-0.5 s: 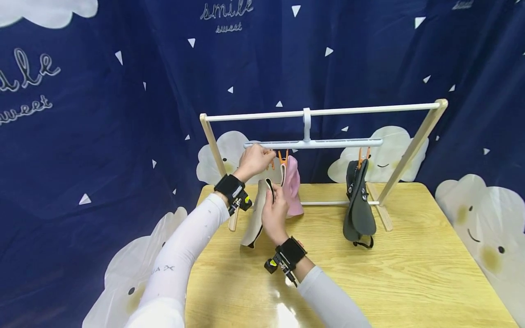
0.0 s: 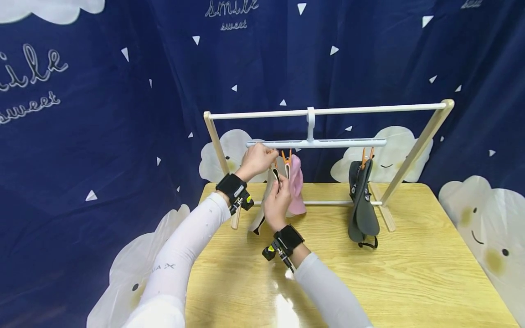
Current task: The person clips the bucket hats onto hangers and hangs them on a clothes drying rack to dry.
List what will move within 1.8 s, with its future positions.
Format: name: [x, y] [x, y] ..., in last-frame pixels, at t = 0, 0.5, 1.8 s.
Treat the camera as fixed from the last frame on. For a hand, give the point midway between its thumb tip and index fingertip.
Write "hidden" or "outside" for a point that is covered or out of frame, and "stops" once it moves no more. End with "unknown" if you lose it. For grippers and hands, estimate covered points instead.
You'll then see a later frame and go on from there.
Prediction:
beige bucket hat with black lining: [267, 199] [270, 190] [273, 185]

